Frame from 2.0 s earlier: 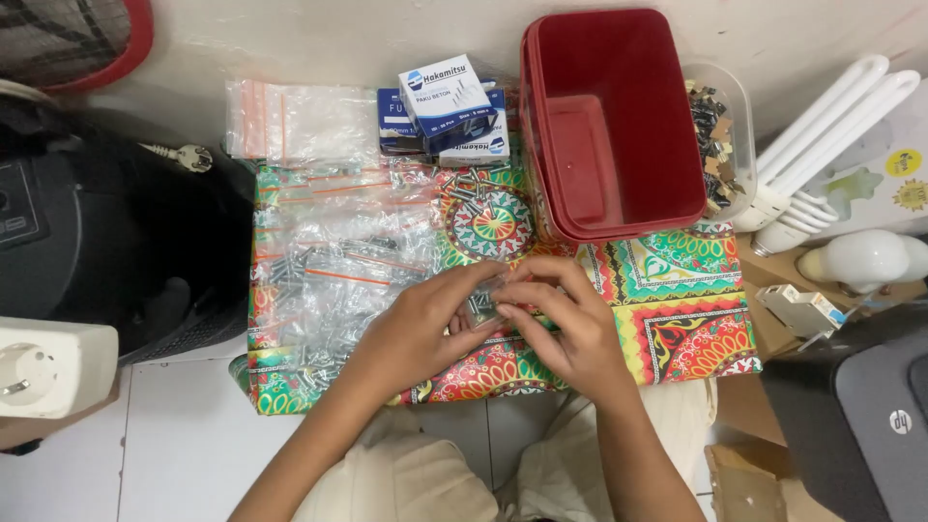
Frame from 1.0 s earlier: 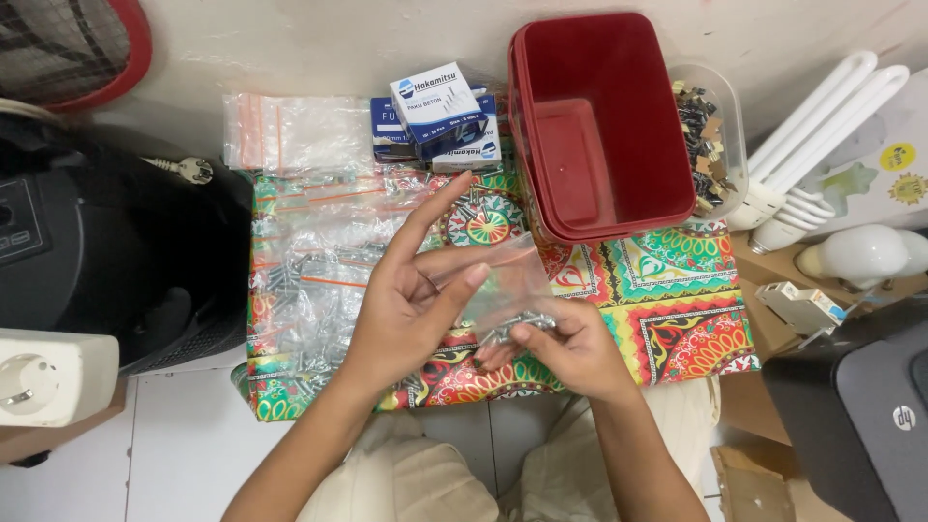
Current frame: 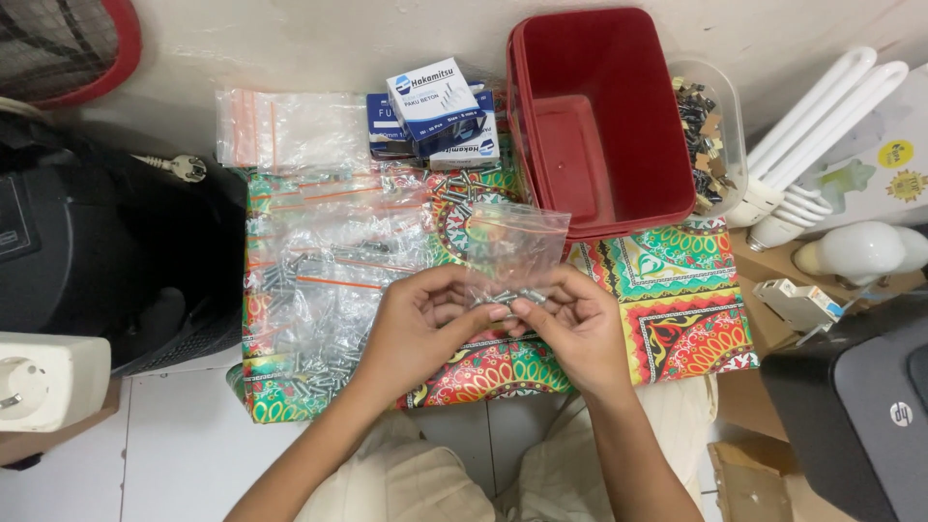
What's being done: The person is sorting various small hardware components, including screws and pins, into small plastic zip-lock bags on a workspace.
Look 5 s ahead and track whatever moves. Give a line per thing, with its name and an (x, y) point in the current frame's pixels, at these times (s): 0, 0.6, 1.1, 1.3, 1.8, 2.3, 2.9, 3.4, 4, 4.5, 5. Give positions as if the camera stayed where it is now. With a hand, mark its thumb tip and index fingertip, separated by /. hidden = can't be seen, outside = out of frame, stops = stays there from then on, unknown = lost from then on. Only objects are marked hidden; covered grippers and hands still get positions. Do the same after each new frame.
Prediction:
small clear zip-lock bag of nails: (515, 261) (529, 305) (538, 337) (538, 343) (535, 352) (528, 347) (524, 348) (487, 327) (371, 287) (306, 286) (340, 273)
left hand: (499, 315)/(497, 288) (522, 344)/(515, 334) (513, 331)/(522, 336) (515, 335)/(524, 340) (520, 345)/(531, 352) (503, 348)/(512, 349) (490, 342)/(497, 341) (489, 335)/(492, 319) (373, 287)/(355, 258) (298, 256)/(274, 222) (343, 274)/(340, 223)
right hand: (515, 306)/(518, 282) (537, 304)/(538, 294) (535, 332)/(518, 333) (534, 339)/(528, 345) (521, 349)/(521, 358) (540, 357)/(541, 357) (560, 355)/(559, 355) (517, 320)/(507, 323) (433, 305)/(454, 226) (354, 299)/(351, 241) (358, 330)/(349, 260)

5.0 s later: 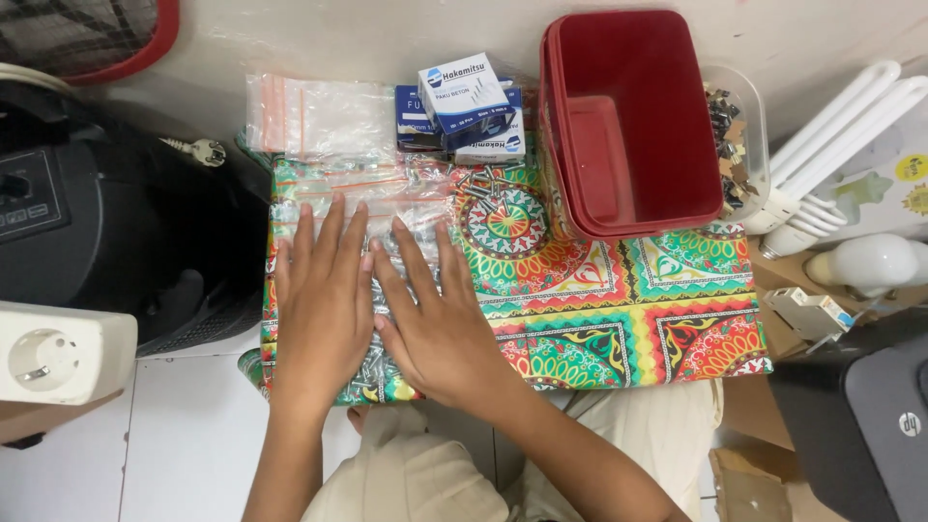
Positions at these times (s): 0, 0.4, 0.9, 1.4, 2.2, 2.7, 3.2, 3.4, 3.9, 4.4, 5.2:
small clear zip-lock bag of nails: (377, 254) (361, 238) stops
bunch of small steel nails: (483, 190) (483, 190) (483, 190) (483, 190) (487, 189) (486, 185) (480, 208) (482, 212) (479, 220) (478, 216) (498, 292)
left hand: (367, 260)/(366, 210) (395, 264)/(386, 210) (484, 248)/(488, 198) (448, 209)/(471, 174) (448, 196)/(473, 179) (457, 192)/(469, 184) (454, 247)/(460, 242) (466, 265)/(478, 263) (476, 280)/(481, 273) (496, 298)/(494, 268) (495, 303)/(494, 276)
right hand: (380, 316)/(374, 247) (472, 281)/(482, 223) (498, 275)/(519, 224) (529, 272)/(517, 251) (526, 272)/(520, 248) (513, 241)/(486, 190) (518, 252)/(498, 185) (514, 242)/(497, 179) (499, 223)/(482, 172) (491, 207)/(466, 194) (510, 297)/(505, 281)

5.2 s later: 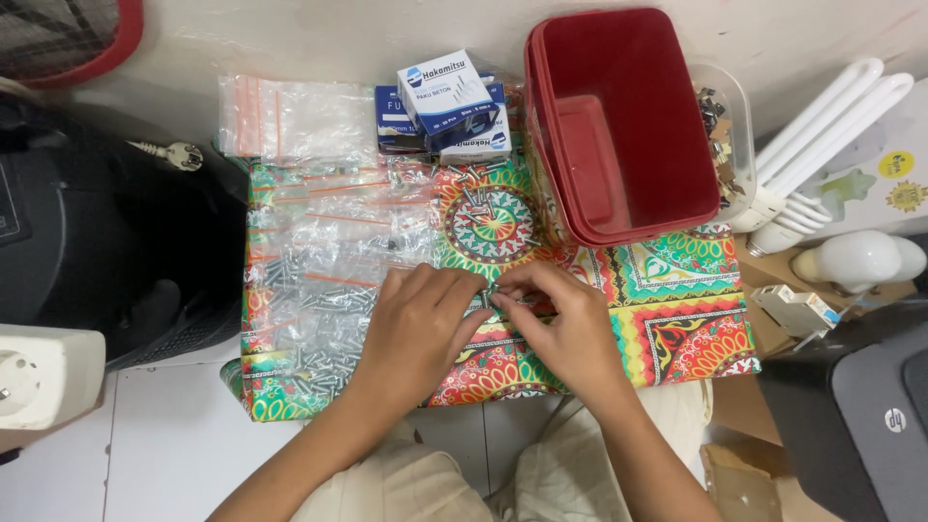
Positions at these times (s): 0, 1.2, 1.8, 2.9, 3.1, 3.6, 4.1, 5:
bunch of small steel nails: (489, 297) (469, 300) hidden hidden hidden (473, 300) (477, 304) (478, 310)
left hand: (485, 309)/(484, 281) (461, 191)/(465, 185) (452, 191)/(474, 184) (460, 285)/(473, 274) (466, 287)/(478, 275) (451, 323)/(458, 288) (453, 311)/(468, 294) (472, 324)/(478, 304)
right hand: (501, 302)/(496, 287) (489, 217)/(487, 181) (509, 213)/(507, 166) (514, 193)/(513, 159) (513, 189)/(512, 162) (501, 289)/(485, 282) (497, 306)/(482, 287) (489, 319)/(482, 295)

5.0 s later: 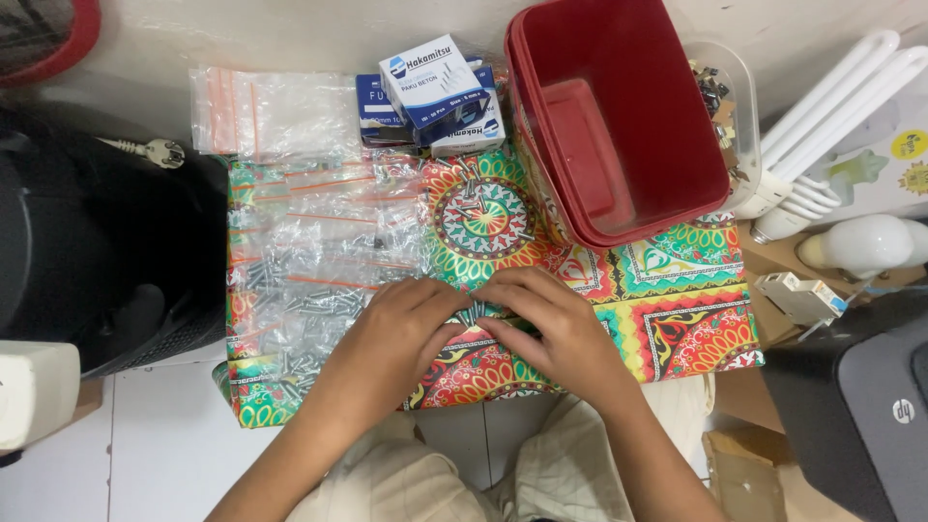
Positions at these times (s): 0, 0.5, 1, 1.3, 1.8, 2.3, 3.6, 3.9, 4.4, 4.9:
left hand: (463, 326)/(470, 306) (464, 333)/(475, 308) (452, 249)/(454, 229) (463, 225)/(464, 205) (464, 237)/(466, 226) (476, 259)/(479, 243) (478, 263)/(482, 241) (467, 257)/(470, 223) (467, 201)/(463, 186) (456, 193)/(456, 188)
right hand: (481, 322)/(473, 297) (488, 325)/(479, 296) (489, 217)/(480, 198) (495, 220)/(482, 208) (504, 245)/(498, 239) (517, 289)/(503, 279) (506, 307)/(504, 296) (510, 285)/(501, 265) (504, 249)/(499, 243) (510, 263)/(497, 262)

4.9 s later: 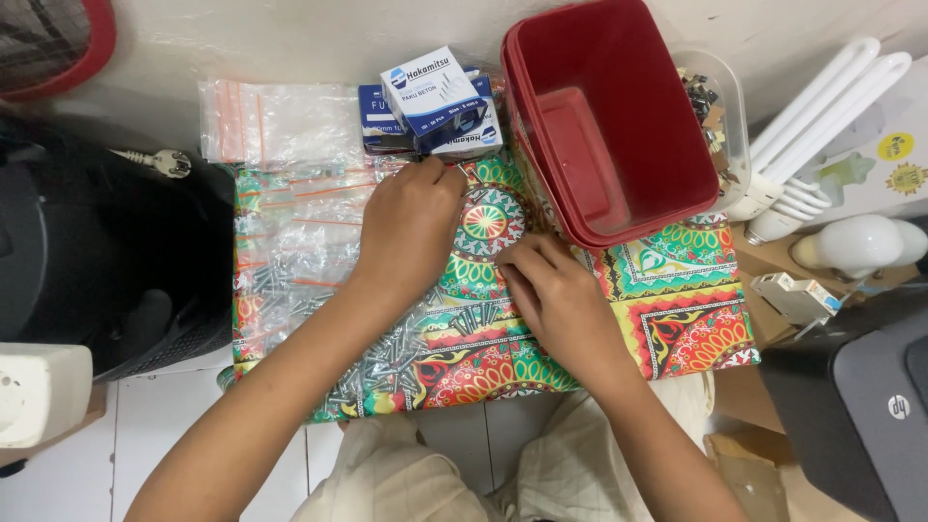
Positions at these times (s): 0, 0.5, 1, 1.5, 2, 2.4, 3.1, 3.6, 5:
red plastic container: (610, 120) (610, 120) (610, 120) (610, 120) (610, 120) (591, 113) (606, 117) stops
left hand: (452, 201)/(452, 196) (454, 265)/(478, 259) (491, 293)/(514, 293) (478, 294)/(519, 259) (467, 275)/(484, 241) (465, 198)/(456, 177) (463, 188)/(480, 176) (468, 263)/(491, 265) (449, 228)/(453, 211)
right hand: (506, 268)/(492, 267) (521, 282)/(508, 279) (535, 306)/(529, 301) (518, 307)/(514, 296) (521, 286)/(512, 275) (484, 231)/(486, 173) (501, 252)/(503, 208) (529, 294)/(521, 270) (526, 278)/(514, 254)

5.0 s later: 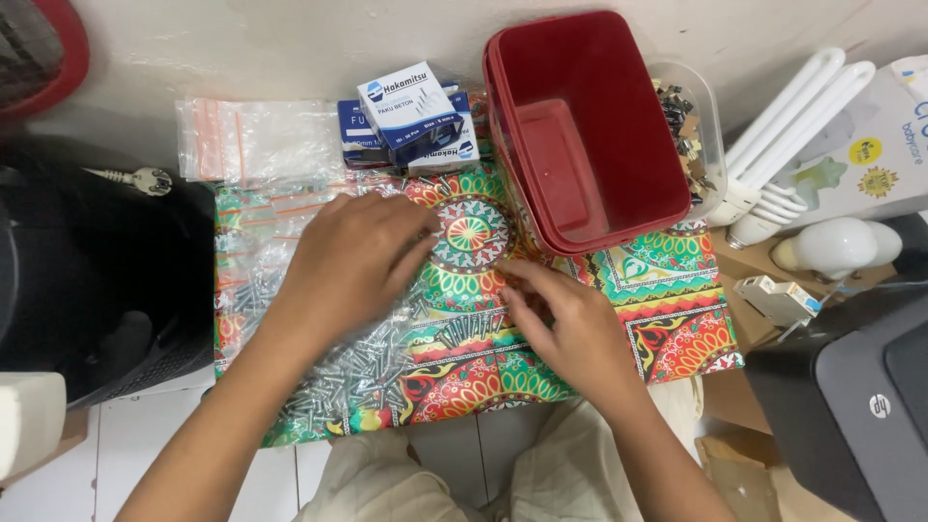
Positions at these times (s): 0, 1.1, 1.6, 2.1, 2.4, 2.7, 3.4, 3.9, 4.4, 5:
bunch of small steel nails: (468, 328) (468, 328) (468, 328) (499, 326) (504, 325) (503, 327) (501, 328) (502, 327) (469, 324) (477, 324)
left hand: (432, 245)/(436, 228) (453, 217)/(452, 200) (483, 260)/(470, 246) (507, 337)/(496, 313) (508, 337)/(498, 316) (507, 330)/(499, 311) (503, 333)/(498, 313) (497, 329)/(495, 309) (477, 327)/(470, 291) (484, 347)/(456, 306)
right hand: (510, 294)/(497, 269) (539, 297)/(536, 284) (542, 353)/(538, 347) (520, 325)/(513, 319) (531, 320)/(523, 317) (533, 326)/(524, 327) (522, 320)/(511, 319) (523, 323)/(512, 316) (532, 317)/(522, 306) (506, 335)/(507, 310)

